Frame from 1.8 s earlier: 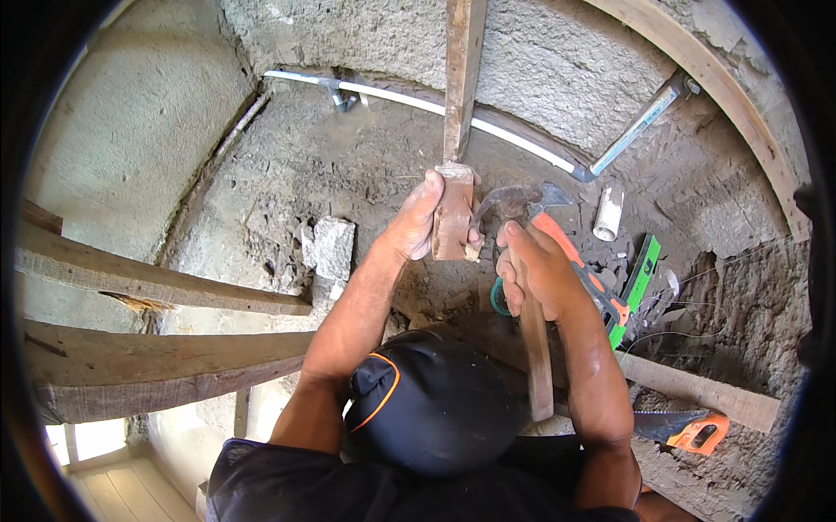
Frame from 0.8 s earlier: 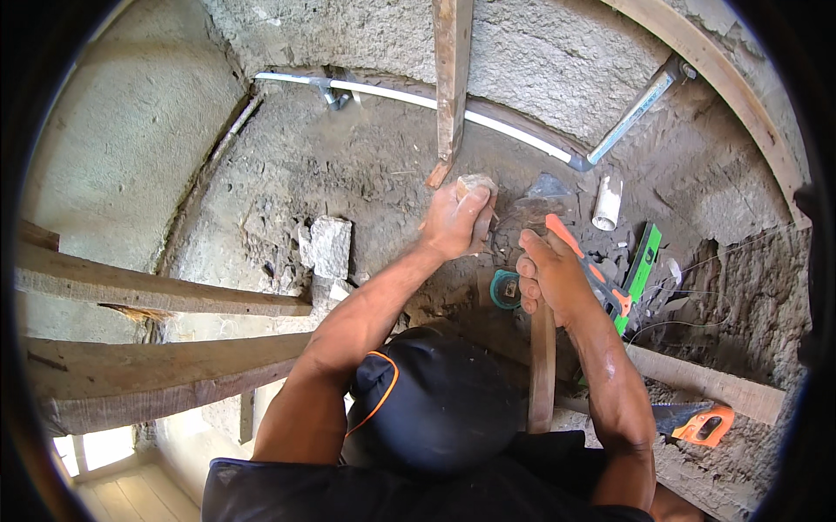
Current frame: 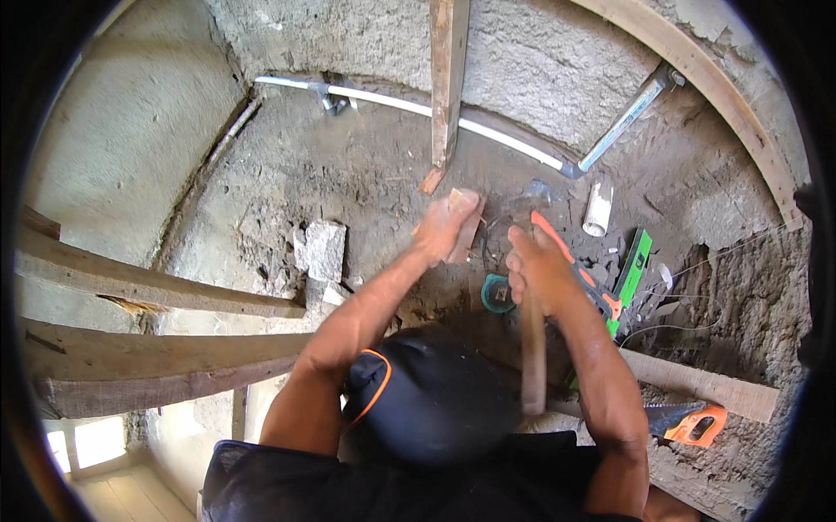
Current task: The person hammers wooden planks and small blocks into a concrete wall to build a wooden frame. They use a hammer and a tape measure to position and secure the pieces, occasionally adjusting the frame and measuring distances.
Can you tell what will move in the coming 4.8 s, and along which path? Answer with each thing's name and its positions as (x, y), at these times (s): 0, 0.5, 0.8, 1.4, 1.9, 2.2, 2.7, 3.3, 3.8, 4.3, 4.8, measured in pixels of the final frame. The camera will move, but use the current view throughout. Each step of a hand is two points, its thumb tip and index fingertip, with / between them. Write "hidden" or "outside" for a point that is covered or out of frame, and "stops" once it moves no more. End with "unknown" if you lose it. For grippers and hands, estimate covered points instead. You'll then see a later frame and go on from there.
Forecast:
claw hammer with wooden handle: (530, 290) (535, 301) (534, 303) (512, 306) (531, 280) (588, 209) (455, 271) (528, 206) (529, 223) (471, 276) (439, 311)
short reddish wooden block: (464, 227) (464, 233) (466, 232) (467, 230) (454, 252) (400, 271) (390, 294) (390, 292) (388, 297) (387, 298) (383, 302)
left hand: (474, 200)/(469, 206) (464, 199)/(482, 215) (460, 192)/(481, 212) (467, 218)/(464, 225) (470, 229)/(459, 225) (404, 250)/(406, 261) (384, 286)/(397, 292) (381, 283)/(391, 289) (379, 287)/(384, 290) (374, 290)/(382, 295) (374, 290)/(381, 295)
right hand: (510, 229)/(508, 238) (513, 233)/(509, 249) (509, 240)/(511, 252) (494, 255)/(500, 264) (528, 225)/(531, 233) (576, 198)/(566, 198) (456, 296)/(465, 275) (506, 246)/(507, 233) (487, 253)/(488, 245) (444, 291)/(450, 283) (441, 322)/(446, 317)

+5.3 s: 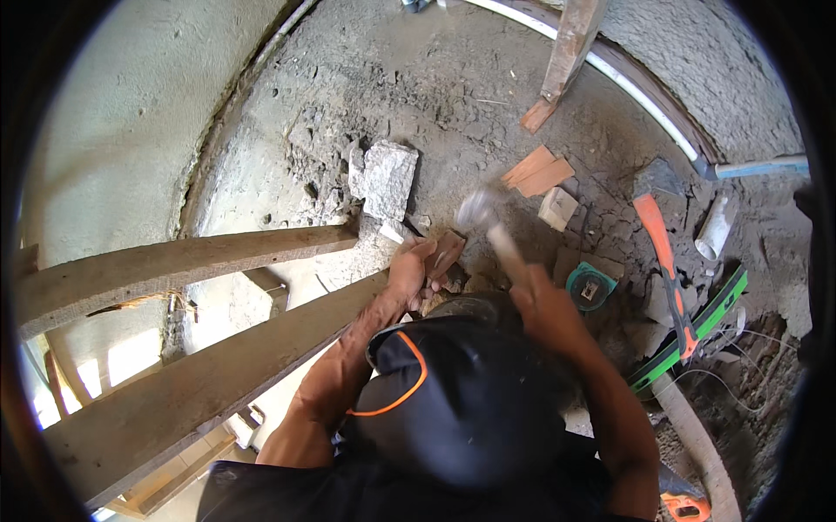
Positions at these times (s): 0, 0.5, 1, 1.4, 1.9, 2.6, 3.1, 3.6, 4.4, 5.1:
claw hammer with wooden handle: (515, 265) (533, 244) (570, 269) (526, 300) (534, 287) (577, 271) (566, 267) (572, 247) (524, 280) (545, 267)
short reddish wooden block: (444, 256) (437, 265) (461, 265) (460, 271) (461, 272) (455, 273) (463, 262) (465, 261) (464, 266) (450, 244)
left hand: (437, 239)/(446, 244) (426, 247)/(437, 257) (452, 249)/(458, 254) (451, 253)/(456, 256) (447, 255)/(452, 262) (442, 261)/(447, 265) (456, 250)/(457, 254) (453, 247)/(457, 256) (452, 247)/(458, 252) (453, 252)/(422, 221)
right hand: (517, 278)/(528, 266) (534, 275)/(539, 267) (567, 300)/(579, 273) (523, 318)/(536, 301) (531, 310)/(543, 298) (541, 300)/(557, 283) (555, 296)/(566, 285) (568, 296)/(586, 279) (530, 308)/(541, 293) (538, 300)/(548, 281)

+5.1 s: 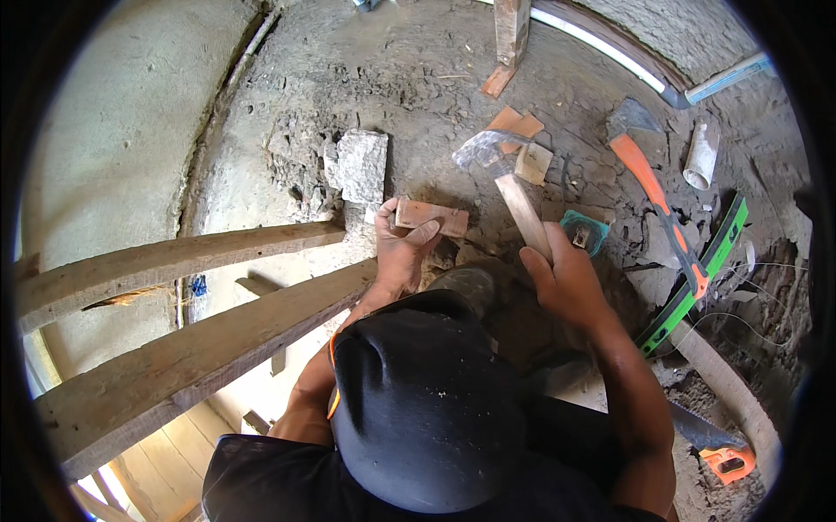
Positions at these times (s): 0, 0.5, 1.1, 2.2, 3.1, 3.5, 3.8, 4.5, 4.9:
claw hammer with wooden handle: (528, 219) (519, 237) (514, 248) (647, 154) (632, 164) (538, 193) (499, 261) (555, 186) hidden
short reddish wooden block: (432, 218) (437, 228) (447, 233) (447, 237) (443, 239) (442, 241) (438, 247) (441, 233) (454, 180)
left hand: (436, 225)/(402, 201) (444, 244)/(409, 229) (459, 246)/(435, 235) (459, 250)/(436, 240) (455, 254)/(431, 249) (454, 252)/(430, 250) (454, 253)/(429, 249) (450, 247)/(428, 232) (462, 188)/(439, 173)
right hand: (526, 253)/(535, 235) (523, 269)/(534, 250) (516, 273)/(532, 252) (590, 216)/(580, 208) (594, 224)/(592, 212) (543, 242)/(552, 227) (499, 274)/(514, 261) (572, 229)/(584, 215) unknown

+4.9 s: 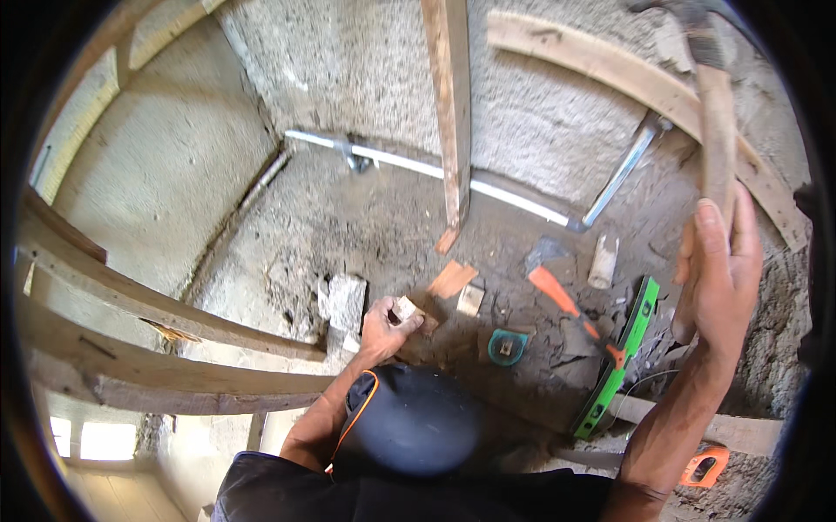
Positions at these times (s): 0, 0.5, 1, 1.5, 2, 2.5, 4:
claw hammer with wooden handle: (716, 157) hidden hidden hidden (795, 204) (786, 203) (526, 83)
short reddish wooden block: (413, 315) (461, 143) (536, 66) (471, 57) (472, 46) (470, 45) (488, 41)
left hand: (418, 319)/(402, 310) (459, 166)/(434, 131) (513, 55)/(509, 57) (440, 71)/(483, 85) (447, 59)/(484, 73) (463, 60)/(479, 66) (490, 65)/(496, 88)
right hand: (701, 205)/(692, 188) (804, 260)/(791, 216) unknown

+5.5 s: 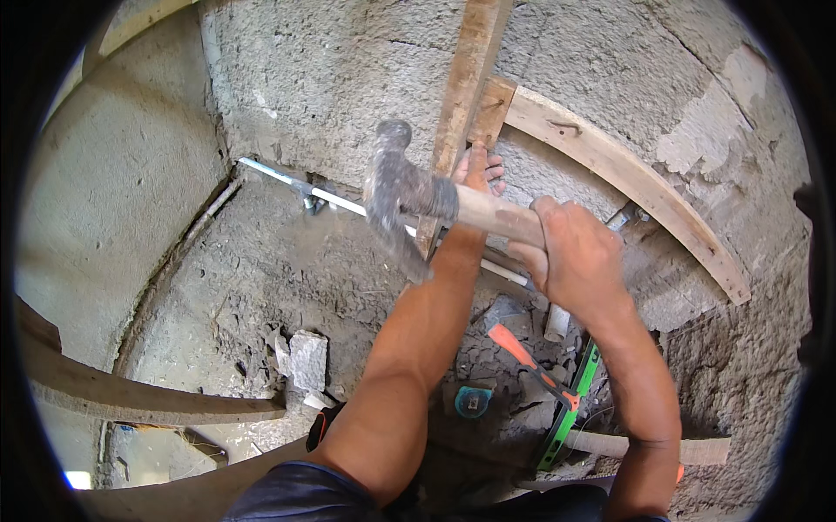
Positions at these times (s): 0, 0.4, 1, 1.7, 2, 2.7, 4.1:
claw hammer with wooden handle: (486, 213) (444, 225) (511, 204) (488, 272) (495, 218) (510, 196) (508, 244)
left hand: (479, 144)/(482, 145) (478, 147)/(481, 148) (477, 148)/(482, 148) (478, 147)/(483, 147) (479, 147)/(480, 146) (479, 145)/(483, 145) (491, 101)/(443, 10)
right hand: (513, 243)/(540, 208) (523, 251)/(533, 218) (535, 208)/(550, 183) (537, 220)/(550, 190) (544, 221)/(558, 195) (540, 222)/(556, 193) (510, 263)/(528, 245)

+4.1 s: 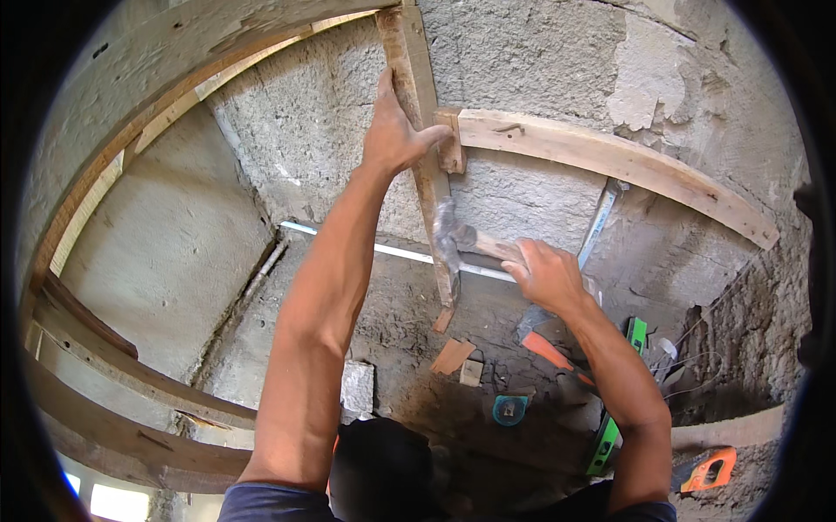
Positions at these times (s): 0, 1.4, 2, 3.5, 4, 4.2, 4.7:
claw hammer with wooden handle: (503, 252) (499, 209) (501, 210) (547, 340) (557, 345) (563, 349) (571, 325)
left hand: (447, 131)/(382, 70) (453, 137)/(390, 72) (452, 138)/(388, 72) (624, 194)/(649, 147) (630, 164)/(645, 143) (626, 164)/(638, 141) (617, 285)/(644, 269)
right hand: (507, 268)/(523, 248) (488, 234)/(508, 224) (491, 249)/(508, 233) (539, 352)/(558, 344) (545, 353)/(558, 347) (555, 355)/(565, 347) (570, 337)/(576, 331)

